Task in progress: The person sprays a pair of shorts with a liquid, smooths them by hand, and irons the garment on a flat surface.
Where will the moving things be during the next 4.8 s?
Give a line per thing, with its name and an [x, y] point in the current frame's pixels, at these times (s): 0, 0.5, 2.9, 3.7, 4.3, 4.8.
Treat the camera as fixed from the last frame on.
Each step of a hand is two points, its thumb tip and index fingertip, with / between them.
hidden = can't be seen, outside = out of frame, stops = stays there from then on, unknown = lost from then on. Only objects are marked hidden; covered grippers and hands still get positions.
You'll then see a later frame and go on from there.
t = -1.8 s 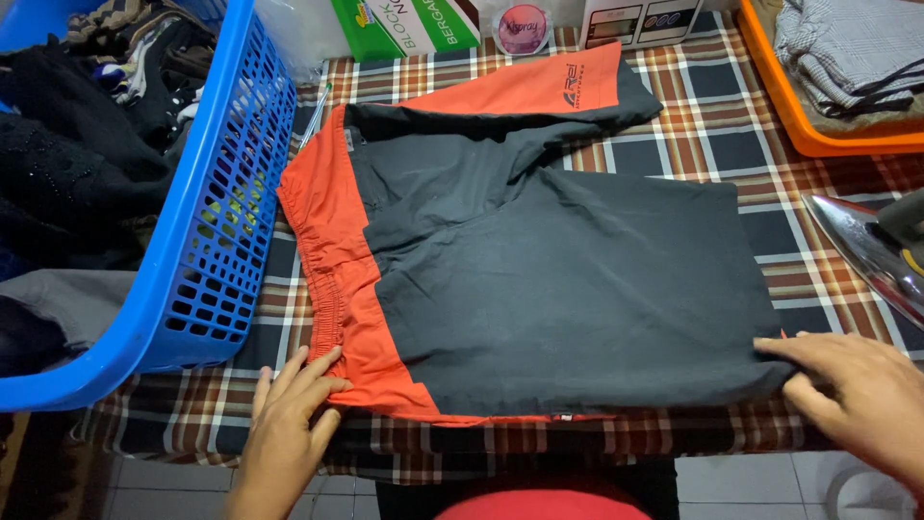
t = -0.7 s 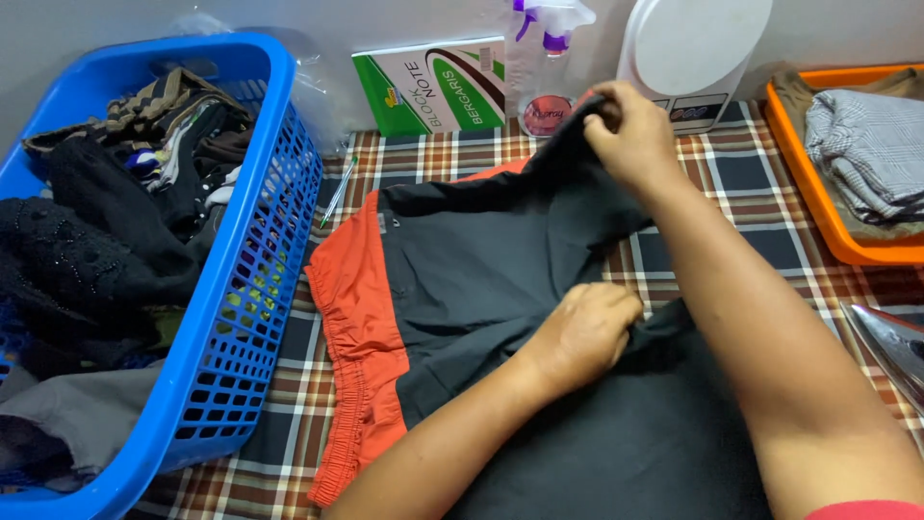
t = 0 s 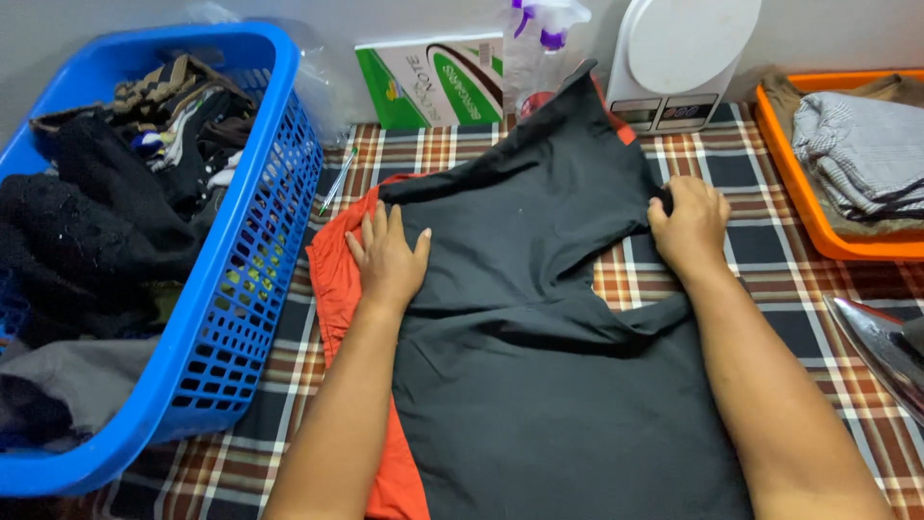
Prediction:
black and orange shorts: [534, 318] [538, 321] [521, 353] [495, 302] [507, 285] [549, 288]
left hand: [429, 239]/[396, 215] [482, 266]/[465, 243] outside/[369, 497] [322, 385]/[265, 361] [354, 382]/[322, 355] [358, 348]/[350, 331]
right hand: [655, 204]/[667, 192] [701, 197]/[708, 193] [890, 297]/[866, 274] [635, 225]/[655, 215] [667, 200]/[682, 195] [730, 257]/[749, 259]

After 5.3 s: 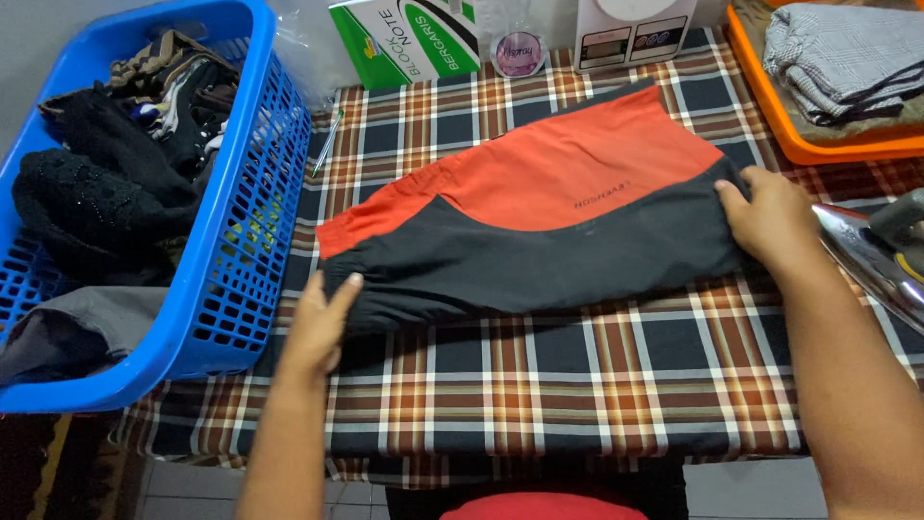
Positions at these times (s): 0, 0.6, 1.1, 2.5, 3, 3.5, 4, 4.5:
black and orange shorts: [537, 224] [556, 282] [545, 291] [548, 263] [536, 280] [537, 285] [547, 280] [552, 283]
left hand: [360, 277]/[354, 262] [404, 242]/[384, 208] [431, 223]/[423, 217] [481, 293]/[446, 246] [431, 301]/[389, 258] [442, 306]/[407, 256] [446, 252]/[408, 216] [359, 251]/[337, 255]
right hand: [720, 185]/[741, 183] [690, 194]/[703, 177] [637, 173]/[644, 147] [490, 315]/[487, 265] [648, 270]/[658, 218] [631, 267]/[645, 221] [523, 220]/[527, 182] [601, 179]/[604, 152]

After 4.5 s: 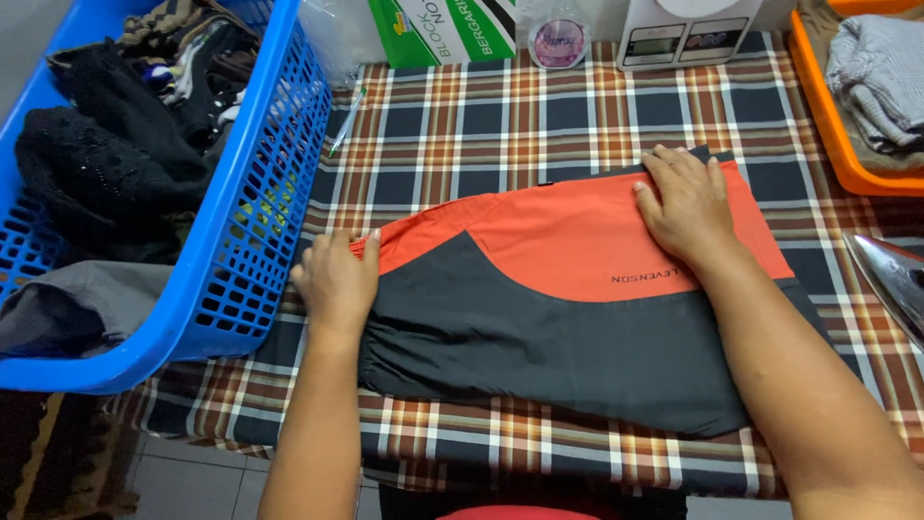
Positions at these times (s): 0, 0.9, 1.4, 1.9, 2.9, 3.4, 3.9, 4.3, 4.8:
black and orange shorts: [577, 292] [555, 302] [560, 265] [569, 237] [571, 227] stops
left hand: [378, 240]/[353, 242] [350, 274]/[343, 285] [351, 194]/[345, 187] [413, 176]/[374, 132] [495, 318]/[479, 308] [466, 304]/[471, 292] [495, 314]/[497, 300] [550, 327]/[553, 317] [548, 311]/[559, 300]
right hand: [639, 186]/[644, 158] [682, 173]/[693, 169] [756, 147]/[768, 144] [667, 116]/[681, 76] [549, 298]/[556, 285] [609, 326]/[612, 321] [609, 350]/[613, 331] [619, 349]/[644, 368] [601, 358]/[612, 308]

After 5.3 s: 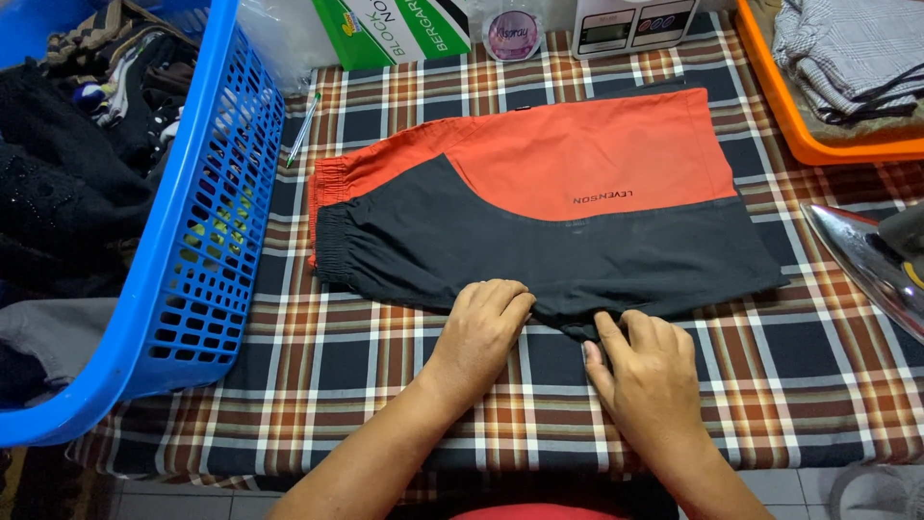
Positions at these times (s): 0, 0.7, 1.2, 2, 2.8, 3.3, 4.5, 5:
black and orange shorts: [539, 211] [540, 213] [543, 214] [550, 213] [554, 198] [543, 203] [554, 230] [554, 230]
left hand: [517, 307]/[529, 306] [530, 318]/[532, 318] [531, 328]/[537, 320] [439, 312]/[425, 305] [474, 203]/[429, 164] [456, 190]/[415, 156] [433, 195]/[398, 169] [455, 207]/[422, 173]
right hand: [589, 344]/[600, 318] [571, 339]/[581, 336] [581, 355]/[589, 355] [732, 276]/[733, 266] [596, 181]/[603, 147] [586, 162]/[593, 128] [829, 240]/[859, 193] unknown

